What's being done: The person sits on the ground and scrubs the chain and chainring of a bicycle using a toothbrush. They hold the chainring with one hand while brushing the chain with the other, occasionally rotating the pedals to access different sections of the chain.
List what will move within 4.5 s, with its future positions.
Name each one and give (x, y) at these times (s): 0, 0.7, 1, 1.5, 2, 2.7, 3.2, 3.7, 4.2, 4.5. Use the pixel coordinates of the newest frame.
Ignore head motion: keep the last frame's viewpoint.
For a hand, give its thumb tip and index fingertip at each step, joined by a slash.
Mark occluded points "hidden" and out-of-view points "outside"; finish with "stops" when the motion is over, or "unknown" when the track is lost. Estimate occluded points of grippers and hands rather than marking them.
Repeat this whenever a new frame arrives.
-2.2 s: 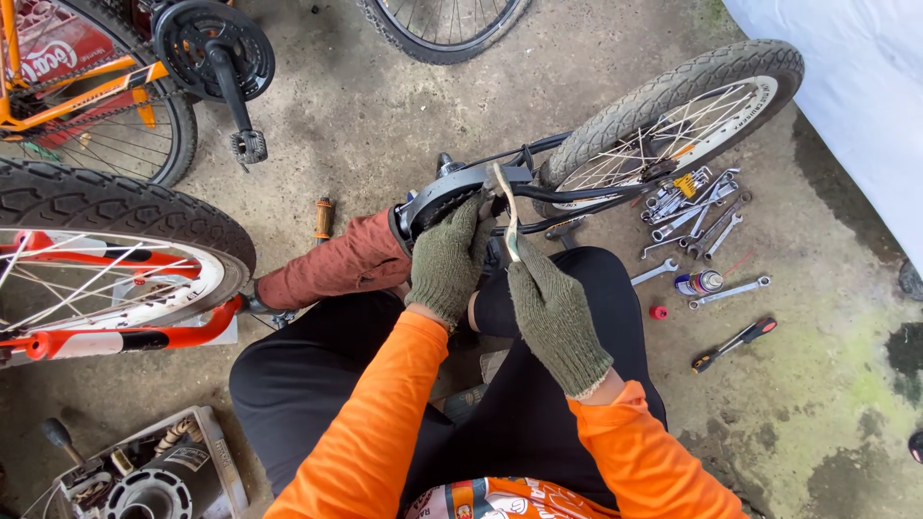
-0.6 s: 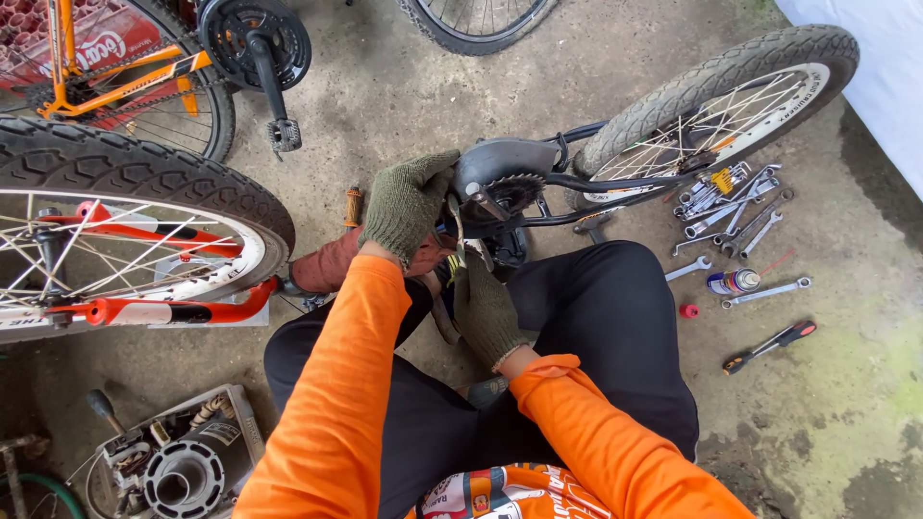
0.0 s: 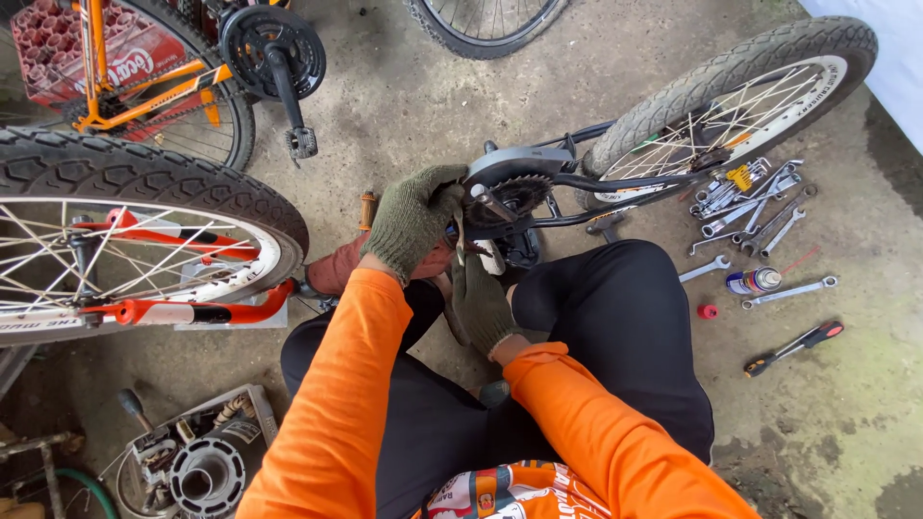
toothbrush: (460, 239) (461, 228) (459, 237) (489, 253) (489, 255) (516, 245) (534, 253) (511, 246) (510, 242) (502, 253)
left hand: (458, 193)/(464, 171) (447, 226)/(452, 184) (449, 219)/(453, 179) (438, 227)/(449, 187) (438, 225)/(450, 187) (458, 213)/(447, 183) (456, 220)/(440, 184) (488, 205)/(480, 169) (483, 207)/(479, 177) (477, 208)/(473, 178)
right hand: (455, 270)/(459, 265) (452, 265)/(444, 263) (454, 274)/(453, 275) (481, 302)/(493, 293) (484, 293)/(486, 294) (499, 276)/(499, 284) (519, 280)/(520, 280) (502, 287)/(497, 287) (491, 286)/(492, 273) (491, 294)/(484, 289)

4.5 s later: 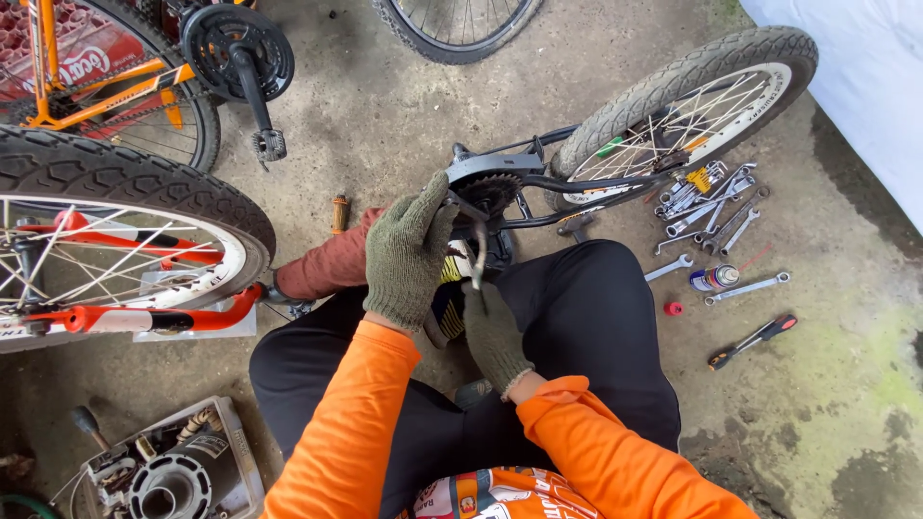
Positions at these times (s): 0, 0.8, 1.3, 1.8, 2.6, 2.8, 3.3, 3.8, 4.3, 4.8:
toothbrush: (480, 255) (460, 250) (445, 256) (474, 252) (448, 251) (506, 238) (497, 188) (517, 176) (534, 175) (525, 183)
left hand: (453, 210)/(448, 181) (405, 246)/(386, 224) (420, 250)/(407, 227) (421, 254)/(407, 225) (424, 255)/(407, 217) (428, 253)/(408, 218) (459, 223)/(427, 176) (472, 208)/(446, 173) (457, 203)/(447, 177) (459, 205)/(443, 177)
right hand: (470, 296)/(463, 292) (449, 298)/(464, 269) (456, 302)/(458, 282) (460, 293)/(467, 290) (451, 305)/(452, 290) (491, 279)/(497, 286) (501, 228)/(519, 210) (529, 217)/(529, 194) (545, 211)/(544, 191) (532, 224)/(527, 198)

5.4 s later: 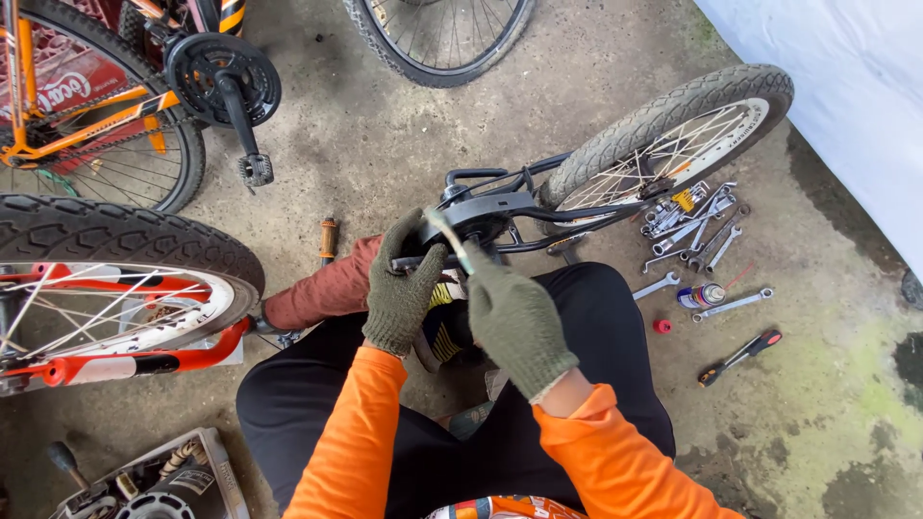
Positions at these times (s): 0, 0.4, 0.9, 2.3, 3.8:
toothbrush: (451, 239) (481, 217) (484, 223) (523, 270) hidden
left hand: (439, 250)/(434, 222) (443, 246)/(407, 210) (442, 248)/(416, 223) (440, 255)/(409, 229) (445, 305)/(447, 293)
right hand: (470, 276)/(463, 260) (495, 260)/(487, 243) (493, 266)/(488, 257) (517, 298)/(524, 290) (496, 270)/(496, 277)

